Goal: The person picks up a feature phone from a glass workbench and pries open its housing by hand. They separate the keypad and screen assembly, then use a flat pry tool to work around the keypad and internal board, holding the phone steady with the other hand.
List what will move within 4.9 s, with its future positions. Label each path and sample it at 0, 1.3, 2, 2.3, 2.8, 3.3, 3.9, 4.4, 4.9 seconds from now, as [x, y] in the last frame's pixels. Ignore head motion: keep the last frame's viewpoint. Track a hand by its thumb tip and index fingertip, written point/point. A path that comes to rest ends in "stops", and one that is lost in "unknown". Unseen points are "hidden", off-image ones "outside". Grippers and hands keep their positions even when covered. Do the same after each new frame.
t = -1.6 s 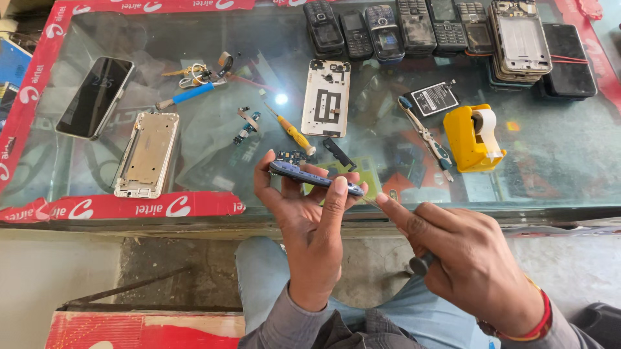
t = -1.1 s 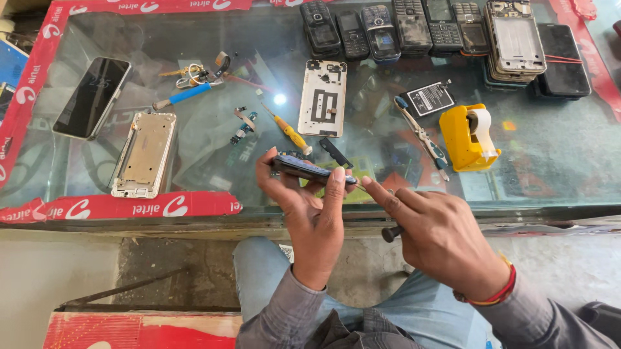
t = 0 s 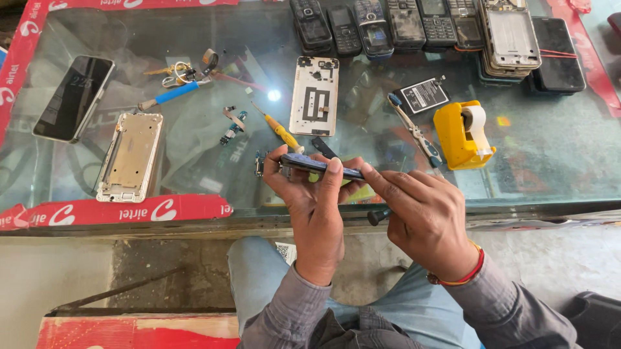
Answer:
blue feature phone body: [320, 166] [347, 169] [350, 157] [341, 158] [342, 159] [355, 169] [351, 168] [351, 169] [357, 164]
black and teal screwdriver: [378, 216] [408, 200] [422, 192] [421, 192] [415, 199] [423, 186] [420, 206] [408, 211] [422, 220]
metal tweezers: hidden [392, 206] [402, 195] [396, 196] [397, 205] hidden hidden [420, 221] [422, 232]
left hand: [335, 164]/[295, 145] [366, 188]/[320, 132] [361, 194]/[321, 115] [356, 197]/[313, 115] [357, 203]/[317, 115] [374, 209]/[331, 126] [371, 207]/[321, 127] [367, 208]/[321, 126] [376, 210]/[320, 119]
right hand: [402, 206]/[364, 163] [403, 215]/[384, 185] [395, 199]/[378, 175] [392, 200]/[372, 175] [385, 207]/[371, 180] [391, 192]/[381, 176] [404, 217]/[376, 182] [397, 219]/[378, 184] [403, 214]/[384, 182]

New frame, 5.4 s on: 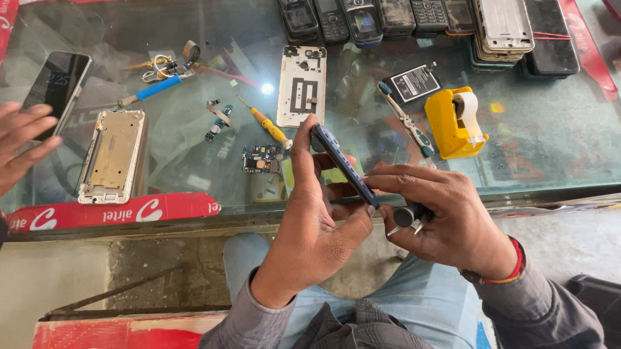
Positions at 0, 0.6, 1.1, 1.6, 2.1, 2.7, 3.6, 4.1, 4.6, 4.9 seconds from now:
blue feature phone body: [343, 165] [347, 159] [345, 167] [352, 176] [342, 161] [356, 158] [350, 162] [340, 165] [347, 164] [320, 157]
black phone front cover with keypad: hidden hidden hidden hidden hidden [323, 163] [202, 162] [199, 153] stops
black and teal screwdriver: [407, 215] [377, 210] [366, 226] [368, 231] [363, 213] [408, 175] [407, 162] [375, 112] [353, 96] [343, 93]
metal tweezers: [406, 229] [378, 223] [373, 237] [372, 240] [367, 225] hidden hidden [378, 123] [342, 91] [334, 90]
left hand: [366, 212]/[307, 122] [375, 194]/[313, 117] [363, 199]/[315, 123] [366, 204]/[322, 135] [357, 187]/[309, 121] [329, 184]/[304, 120] [182, 184]/[127, 144] [364, 223]/[299, 142] [375, 198]/[315, 111] [351, 192]/[285, 102]
right hand: [389, 219]/[367, 181] [371, 216]/[363, 170] [387, 227]/[369, 178] [389, 225]/[372, 181] [388, 206]/[374, 170] [391, 185]/[381, 162] [389, 186]/[388, 166] [379, 142]/[378, 114] [349, 109]/[354, 80] [415, 84]/[409, 70]

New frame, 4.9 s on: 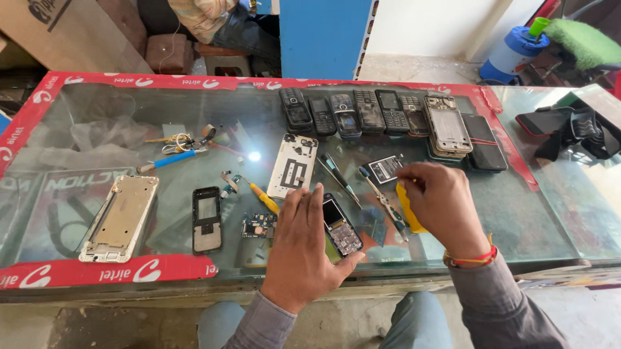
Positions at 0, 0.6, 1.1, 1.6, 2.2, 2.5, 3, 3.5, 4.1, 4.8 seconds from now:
blue feature phone body: [339, 226] [334, 220] [325, 212] [323, 213] [321, 218] [322, 220] [335, 226] [345, 219] [347, 215] [341, 211]
white and blue toothbrush: [387, 205] [394, 173] [371, 219] [356, 211] [353, 218] [415, 194] [406, 206] [401, 260] [397, 233] [373, 230]
small white keypad dome sheet: [344, 238] [344, 238] [344, 238] [347, 234] [343, 236] [382, 205] [375, 205] stops
left hand: [359, 254]/[316, 187] [357, 256]/[309, 179] [346, 244]/[301, 172] [345, 244]/[300, 174] [344, 247]/[299, 179] [344, 251]/[299, 181] [356, 258]/[313, 190] [366, 251]/[324, 186] [365, 245]/[327, 182] [360, 239]/[326, 181]
right hand: [401, 179]/[397, 170] [391, 186]/[392, 177] [348, 221]/[348, 213] [345, 219]/[339, 206] [343, 234]/[346, 223] [381, 205]/[384, 198] [401, 223]/[394, 220] [399, 268]/[394, 248] [394, 235]/[385, 217] [382, 240]/[365, 217]

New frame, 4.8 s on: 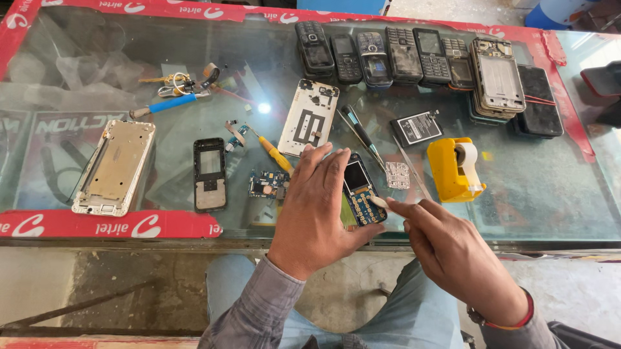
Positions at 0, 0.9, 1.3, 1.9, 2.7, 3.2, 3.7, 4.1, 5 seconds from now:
blue feature phone body: [362, 191] [351, 186] [353, 187] [366, 196] [378, 195] [376, 200] [360, 208] [342, 215] [310, 223]
black and teal screwdriver: [362, 133] [362, 133] [362, 133] [362, 133] [362, 133] [362, 133] [362, 133] [367, 115] [374, 116]
white and blue toothbrush: [393, 208] [377, 209] [380, 207] [393, 207] [388, 204] [403, 151] hidden hidden hidden
left hand: [383, 227]/[345, 151] [368, 220]/[339, 153] [370, 222]/[341, 154] [387, 239]/[349, 161] [403, 243]/[363, 161] [403, 241]/[354, 160] [386, 251]/[338, 170] [365, 254]/[320, 176] [332, 264]/[287, 193]
right hand: [410, 229]/[391, 200] [386, 223]/[365, 201] [387, 225]/[364, 202] [414, 235]/[390, 210] [415, 241]/[395, 208] [430, 175]/[429, 158] [363, 155]/[371, 138] [363, 139]/[367, 125] [313, 147]/[314, 135]

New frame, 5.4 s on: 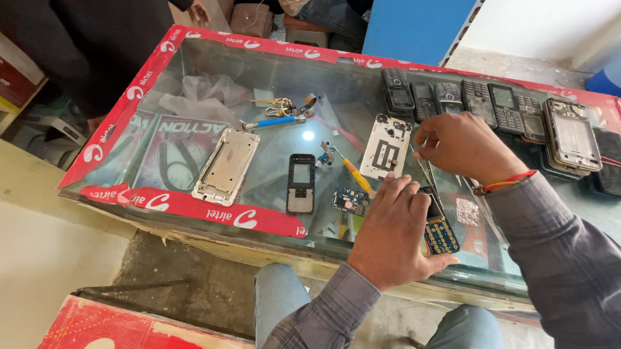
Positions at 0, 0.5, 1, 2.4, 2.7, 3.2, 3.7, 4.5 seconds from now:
blue feature phone body: [438, 223] [439, 221] [463, 211] [510, 202] [482, 182] [454, 167] [458, 170] [483, 180]
metal tweezers: [427, 176] [432, 178] [483, 212] [525, 249] [520, 229] [514, 220] [515, 221] [502, 225]
left hand: [451, 259]/[422, 200] [450, 259]/[425, 199] [484, 253]/[452, 191] [520, 237]/[498, 165] [485, 212]/[466, 153] [458, 192]/[442, 142] [461, 195]/[445, 146] [488, 207]/[469, 151]
right hand: [420, 154]/[420, 144] [422, 162]/[429, 152] [513, 178]/[513, 174] [549, 221]/[539, 212] [516, 194]/[510, 188] [482, 178]/[480, 176] [486, 180]/[483, 177] [510, 192]/[501, 187]

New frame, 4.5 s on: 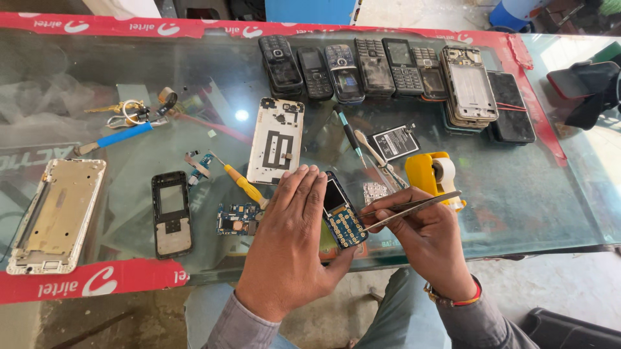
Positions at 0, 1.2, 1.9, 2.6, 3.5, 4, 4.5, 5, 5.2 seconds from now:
blue feature phone body: [342, 211] [342, 235] [344, 238] [341, 237] [341, 240] stops
metal tweezers: [411, 207] [417, 225] [421, 227] [418, 227] stops
left hand: [353, 247]/[317, 174] [356, 272]/[316, 193] [357, 275]/[319, 196] [352, 275]/[316, 196] [352, 280]/[314, 200] stops
right hand: [383, 212]/[374, 205] [385, 229]/[377, 223] [388, 233]/[381, 227] [387, 228]/[380, 222] [384, 232]/[378, 227] stops

